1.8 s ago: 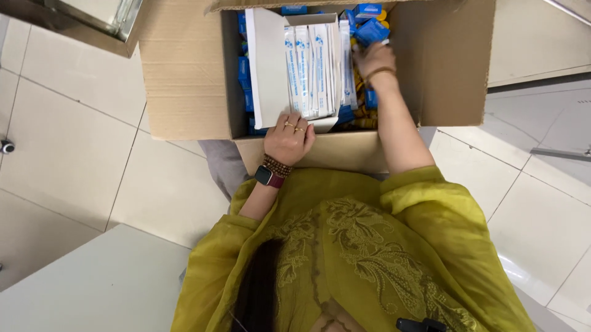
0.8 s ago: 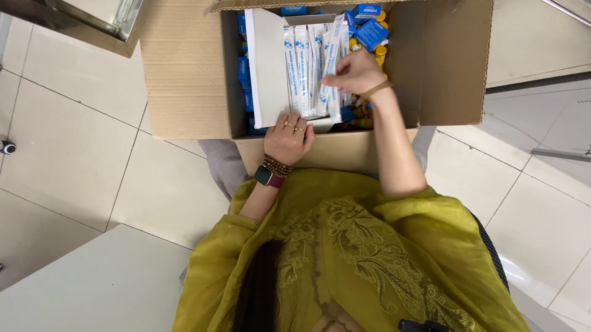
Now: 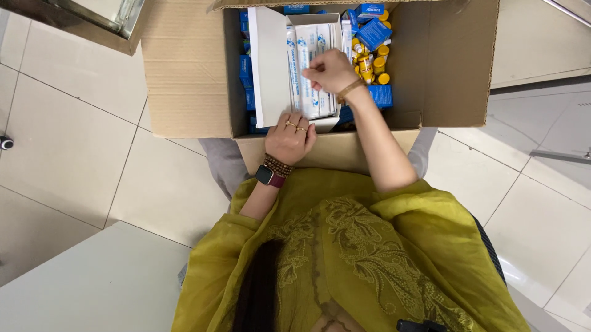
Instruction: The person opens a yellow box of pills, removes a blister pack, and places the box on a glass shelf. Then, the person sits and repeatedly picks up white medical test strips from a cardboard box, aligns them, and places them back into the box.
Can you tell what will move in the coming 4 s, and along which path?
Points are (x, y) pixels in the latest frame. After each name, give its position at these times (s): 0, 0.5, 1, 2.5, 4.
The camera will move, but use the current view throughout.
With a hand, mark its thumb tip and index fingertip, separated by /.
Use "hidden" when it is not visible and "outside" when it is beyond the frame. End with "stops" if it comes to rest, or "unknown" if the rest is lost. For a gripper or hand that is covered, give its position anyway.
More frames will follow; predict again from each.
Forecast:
white wrapped strip: hidden hidden hidden (346, 62) (303, 77)
right hand: (304, 73)/(308, 78) (355, 50)/(358, 51) (349, 69)/(365, 58) (350, 52)/(356, 54) (297, 82)/(305, 83)

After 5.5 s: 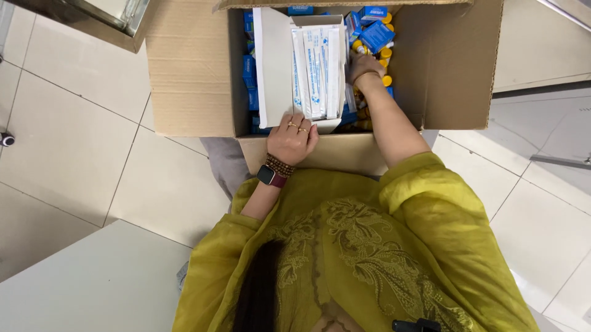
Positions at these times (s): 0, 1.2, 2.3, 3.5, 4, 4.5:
blue and white tongue depressor box: (305, 69) (303, 68) (301, 71) (269, 57) (284, 60) (292, 58)
white wrapped strip: (350, 78) (343, 78) (315, 76) hidden hidden hidden
white wrapped strip: hidden hidden (356, 59) (298, 57) (313, 63) hidden
left hand: (313, 124)/(306, 125) (313, 125)/(306, 125) (307, 121)/(298, 118) (290, 108)/(285, 110) (276, 108)/(272, 104) (274, 109)/(253, 93)
right hand: (354, 72)/(360, 63) (333, 77)/(338, 79) (362, 60)/(368, 55) (304, 45)/(300, 49) (319, 77)/(331, 64) outside/(346, 3)

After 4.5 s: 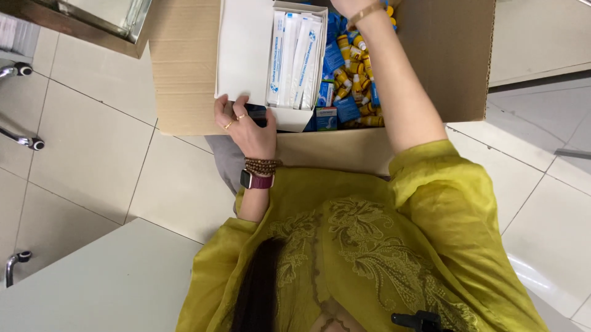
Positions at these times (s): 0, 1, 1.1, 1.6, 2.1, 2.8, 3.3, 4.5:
blue and white tongue depressor box: (282, 60) (299, 46) (298, 54) (298, 57) (302, 55) (299, 57) (301, 57) (349, 124)
left hand: (267, 110)/(245, 97) (257, 70)/(237, 56) (262, 72)/(237, 58) (271, 68)/(253, 51) (250, 67)/(236, 37) (270, 72)/(263, 55) (272, 71)/(263, 56) (231, 78)/(247, 59)
right hand: outside/(337, 4) (341, 46)/(356, 32) (332, 60)/(357, 39) (330, 61)/(344, 31) (326, 83)/(327, 51) (320, 77)/(314, 53) (320, 73)/(314, 53) (397, 144)/(415, 65)

